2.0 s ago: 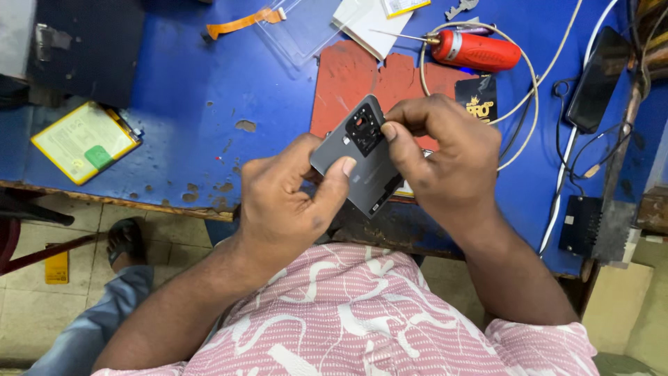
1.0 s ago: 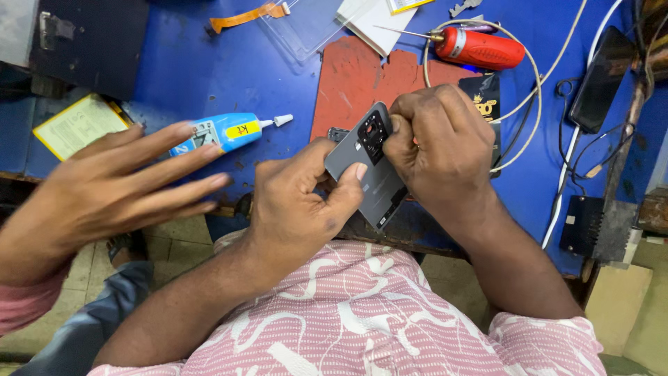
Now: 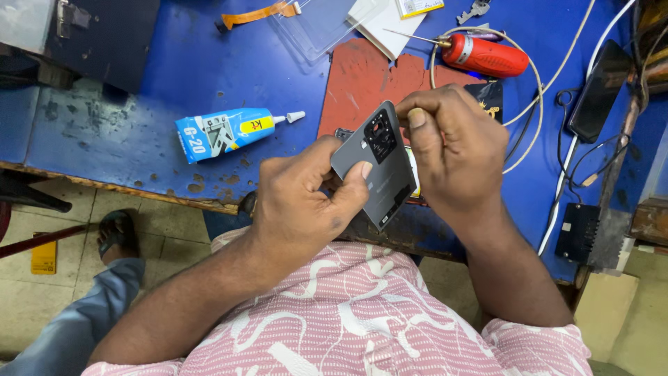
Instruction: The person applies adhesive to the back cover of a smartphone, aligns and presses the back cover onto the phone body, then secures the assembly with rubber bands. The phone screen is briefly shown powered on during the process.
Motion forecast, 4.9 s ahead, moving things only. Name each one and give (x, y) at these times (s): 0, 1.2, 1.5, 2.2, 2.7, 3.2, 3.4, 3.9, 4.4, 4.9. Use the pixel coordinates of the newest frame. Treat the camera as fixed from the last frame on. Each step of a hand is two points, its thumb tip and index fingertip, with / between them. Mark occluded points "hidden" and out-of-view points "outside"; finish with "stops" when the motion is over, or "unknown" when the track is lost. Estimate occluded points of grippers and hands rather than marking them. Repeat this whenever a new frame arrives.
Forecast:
phone back cover, mint outside and grey inside: (377, 167) (372, 160) (379, 173) (469, 119) (461, 114) (461, 114) (461, 114) (461, 114) (463, 114) (472, 116)
blue adhesive tube: (227, 134) (227, 134) (227, 134) (267, 123) (408, 208) (449, 188) (471, 181) (541, 158) (547, 161) (591, 171)
small white glue cap with pin: (295, 116) (295, 116) (295, 116) (325, 117) (330, 203) (379, 196) (419, 164) hidden hidden hidden
left hand: (364, 168)/(358, 166) (304, 128)/(304, 137) (301, 145)/(304, 133) (282, 141)/(285, 94) (404, 228)/(408, 194) (431, 215)/(441, 166) (413, 178)/(414, 163) (383, 116)/(383, 99) (402, 124)/(473, 52) (466, 136)/outside
right hand: (414, 114)/(409, 115) (408, 180)/(412, 153) (409, 191)/(416, 165) (488, 126)/(489, 101) (445, 222)/(414, 186) (462, 191)/(456, 174) (475, 182)/(475, 175) (550, 163)/(547, 161) (556, 168)/(545, 151) (592, 188)/(584, 160)

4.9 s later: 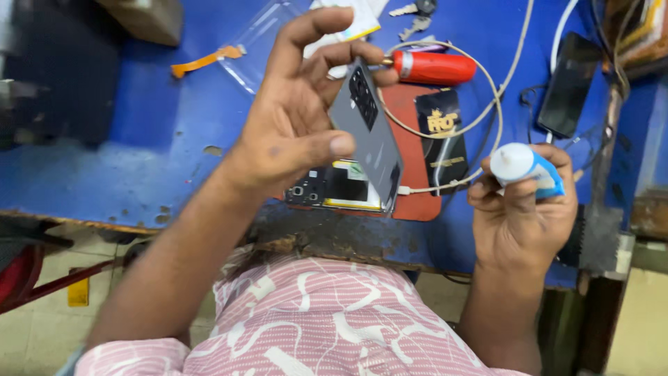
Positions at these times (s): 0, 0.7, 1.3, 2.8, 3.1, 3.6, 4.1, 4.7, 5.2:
phone back cover, mint outside and grey inside: (367, 136) (325, 193) (325, 191) (339, 190) (336, 188) (324, 180) (312, 170) (294, 155) (276, 142)
blue adhesive tube: (527, 170) (355, 199) (353, 194) (399, 169) (400, 168) (395, 171) (394, 174) (399, 179) (405, 182)
left hand: (351, 156)/(340, 24) (289, 205)/(308, 105) (290, 206)/(307, 103) (304, 212)/(310, 107) (302, 209)/(306, 104) (286, 203)/(291, 87) (272, 192)/(268, 72) (248, 175)/(233, 53) (220, 164)/(199, 39)
right hand: (529, 187)/(528, 159) (383, 185)/(374, 172) (376, 184)/(374, 172) (430, 176)/(418, 148) (421, 163)/(417, 149) (416, 165)/(412, 152) (418, 176)/(410, 157) (425, 182)/(411, 158) (434, 189)/(417, 161)

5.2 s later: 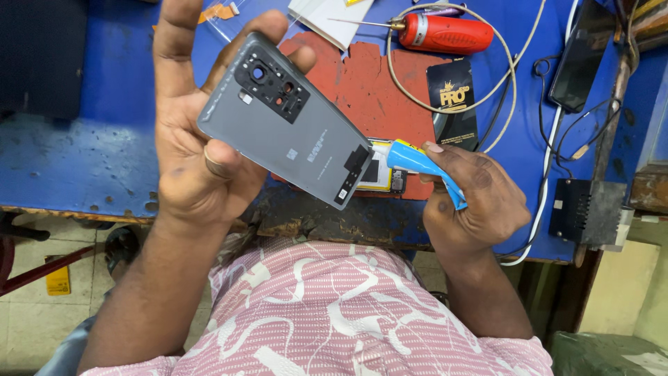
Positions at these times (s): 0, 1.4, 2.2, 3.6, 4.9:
phone back cover, mint outside and grey inside: (286, 123) (273, 110) (277, 115) (289, 163) (279, 170)
blue adhesive tube: (426, 167) (404, 196) (386, 206) (345, 209) (331, 210)
left hand: (225, 152)/outside (205, 147)/outside (210, 150)/outside (232, 196)/(238, 45) (221, 202)/(243, 51)
right hand: (450, 173)/(437, 143) (432, 203)/(414, 170) (413, 213)/(394, 182) (378, 204)/(351, 183) (367, 210)/(335, 183)

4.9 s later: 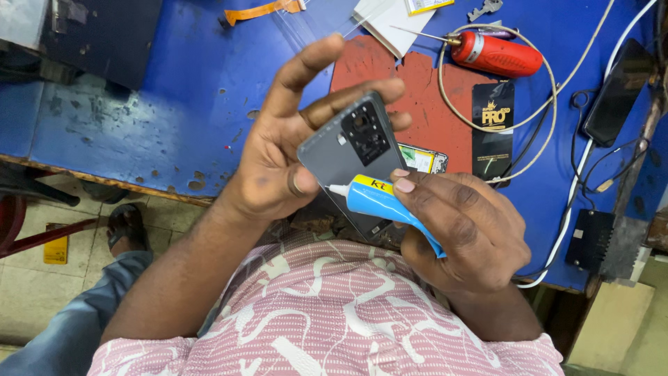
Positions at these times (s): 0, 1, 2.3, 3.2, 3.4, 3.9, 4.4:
phone back cover, mint outside and grey inside: (354, 160) (313, 115) (324, 121) (354, 151) (360, 157) (365, 169) (364, 173)
blue adhesive tube: (389, 206) (401, 222) (456, 180) (439, 152) (437, 147) (426, 135) (415, 134)
left hand: (305, 183)/(331, 39) (248, 133)/outside (271, 140)/outside (310, 169)/(286, 20) (316, 176)/(294, 29) (325, 187)/(311, 54) (326, 190)/(318, 62)
right hand: (418, 211)/(408, 179) (428, 229)/(415, 198) (482, 190)/(475, 156) (464, 153)/(464, 130) (463, 149)/(462, 129) (447, 123)/(452, 115) (441, 118)/(441, 115)

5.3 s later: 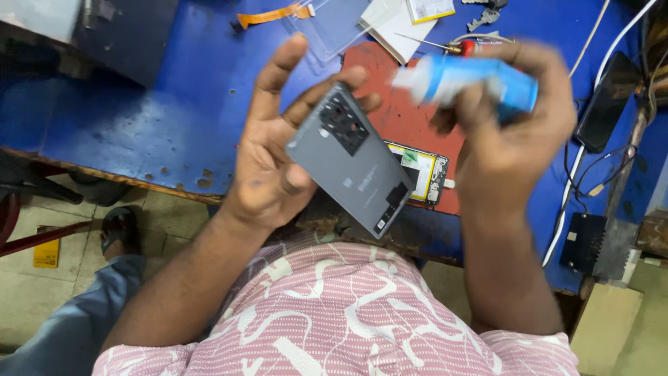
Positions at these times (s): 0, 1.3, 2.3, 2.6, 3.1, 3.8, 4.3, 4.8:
phone back cover, mint outside and grey inside: (350, 160) (458, 299) (509, 124) (506, 125) (499, 134) (489, 129) (393, 166) (377, 180)
left hand: (300, 179)/(293, 42) (229, 243)/(259, 104) (380, 206)/(387, 178) (387, 201)/(397, 172) (391, 204)/(393, 189) (373, 220)/(375, 202) (314, 191)/(323, 176) (329, 206)/(349, 154)
right hand: (459, 87)/(476, 68) (457, 240)/(420, 191) (494, 198)/(513, 150) (492, 200)/(516, 149) (492, 202)/(514, 152) (472, 199)/(497, 152) (409, 214)/(418, 168) (397, 228)/(392, 188)

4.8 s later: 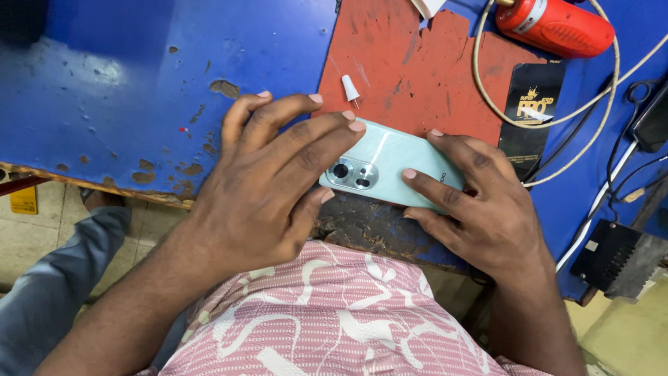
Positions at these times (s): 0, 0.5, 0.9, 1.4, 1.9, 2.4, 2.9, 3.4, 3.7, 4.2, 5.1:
phone back cover, mint outside and grey inside: (388, 164) (386, 167) (386, 167) (388, 165) (387, 169) (394, 169) (391, 168) (397, 165) (397, 166) (392, 163) (415, 174)
left hand: (324, 194)/(355, 131) (326, 192)/(357, 120) (328, 188)/(357, 117) (329, 188)/(357, 119) (329, 190)/(343, 167) (335, 194)/(344, 167) (334, 196)/(343, 164) (334, 187)/(340, 161) (337, 194)/(345, 161) (379, 199)/(385, 174) (390, 217)/(411, 178)
right hand: (406, 219)/(406, 174) (404, 223)/(404, 177) (403, 226)/(402, 177) (380, 213)/(377, 188) (382, 214)/(372, 193) (413, 217)/(414, 191) (415, 215)/(421, 193) (443, 219)/(453, 192) (433, 222)/(449, 198) (416, 215)/(424, 189) (423, 223)/(435, 189)

